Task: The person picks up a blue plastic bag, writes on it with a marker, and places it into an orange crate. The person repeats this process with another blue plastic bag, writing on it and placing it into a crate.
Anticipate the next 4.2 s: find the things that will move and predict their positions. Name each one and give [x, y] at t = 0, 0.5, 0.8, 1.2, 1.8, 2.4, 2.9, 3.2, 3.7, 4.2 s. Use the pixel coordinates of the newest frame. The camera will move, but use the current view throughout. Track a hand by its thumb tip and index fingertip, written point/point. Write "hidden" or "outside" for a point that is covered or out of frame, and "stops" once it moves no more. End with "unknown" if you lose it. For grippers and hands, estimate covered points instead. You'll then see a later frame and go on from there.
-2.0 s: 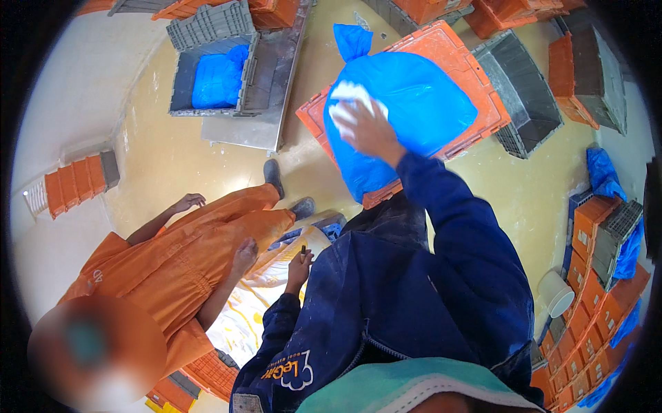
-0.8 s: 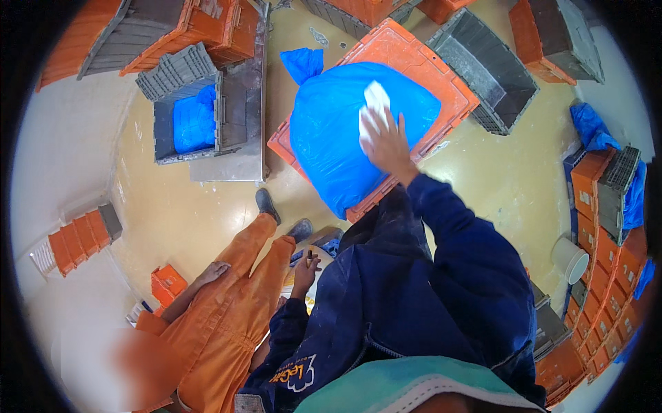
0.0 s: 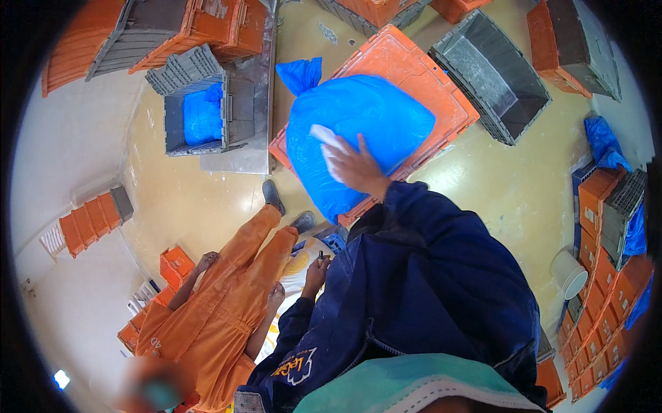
white cloth: [331, 145] [425, 87] [427, 81] stops
tan and white marker: [321, 259] [322, 200] [353, 176] [351, 214] [398, 246] [416, 167] [383, 139] [357, 146] [343, 163] [340, 166]
black marker cap: [321, 254] [309, 180] [316, 173] [318, 224] [301, 251] hidden hidden hidden hidden hidden
left hand: [329, 258]/[329, 258] [311, 187]/[321, 183] [322, 174]/[329, 165] [322, 231]/[319, 225] [297, 235]/[288, 260] [325, 75]/[321, 82] [350, 79]/[333, 76] [350, 77]/[331, 76] [352, 77]/[334, 76] [352, 77]/[337, 76]
right hand: [340, 170]/[332, 158] [429, 93]/[431, 85] [377, 197]/[368, 166] [328, 215]/[325, 219] [387, 247]/[379, 246] [424, 163]/[408, 160] [377, 145]/[378, 134] [346, 154]/[352, 141] [330, 164]/[335, 153] [328, 166]/[334, 157]

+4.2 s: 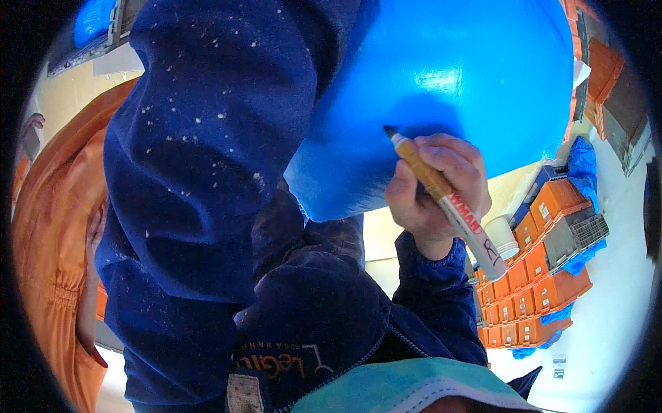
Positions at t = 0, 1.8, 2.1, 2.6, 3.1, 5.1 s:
tan and white marker: [447, 196] [470, 180] [453, 185] [476, 182] [478, 178] [496, 170]
right hand: [391, 158]/[425, 145] [415, 153]/[443, 137] [401, 154]/[432, 136] [423, 152]/[452, 137] [430, 144]/[456, 130] [446, 140]/[474, 125]

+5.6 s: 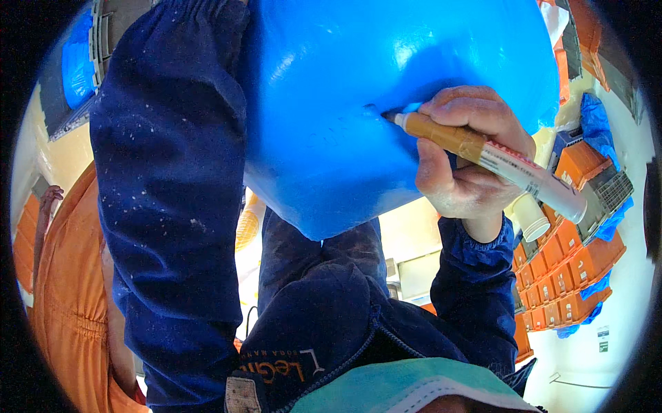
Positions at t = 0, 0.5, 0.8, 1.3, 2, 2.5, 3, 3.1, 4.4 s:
tan and white marker: [481, 153] [476, 153] [494, 149] [508, 152] [518, 149] [522, 146] [535, 142] [525, 137] [544, 122]
right hand: [419, 133]/[438, 111] [415, 128]/[436, 102] [431, 125]/[455, 99] [444, 126]/[471, 100] [461, 124]/[486, 101] [461, 123]/[491, 101] [477, 111]/[505, 92] [477, 109]/[502, 90] [496, 87]/[518, 78]

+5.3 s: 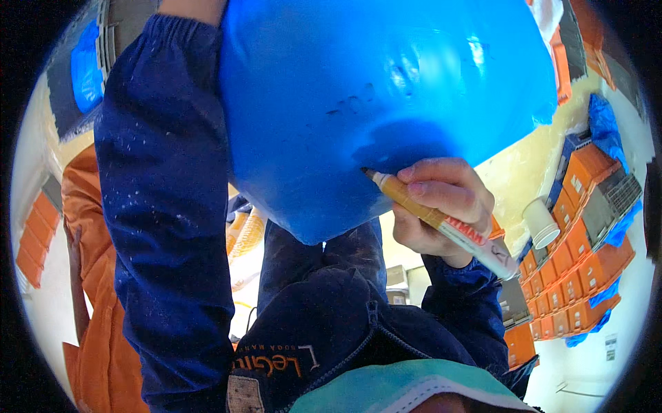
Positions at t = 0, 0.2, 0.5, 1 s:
tan and white marker: [440, 222] [479, 192] [488, 162] [496, 168]
right hand: [394, 194]/[421, 185] [418, 168]/[457, 150] [428, 143]/[464, 119] [434, 146]/[464, 123]

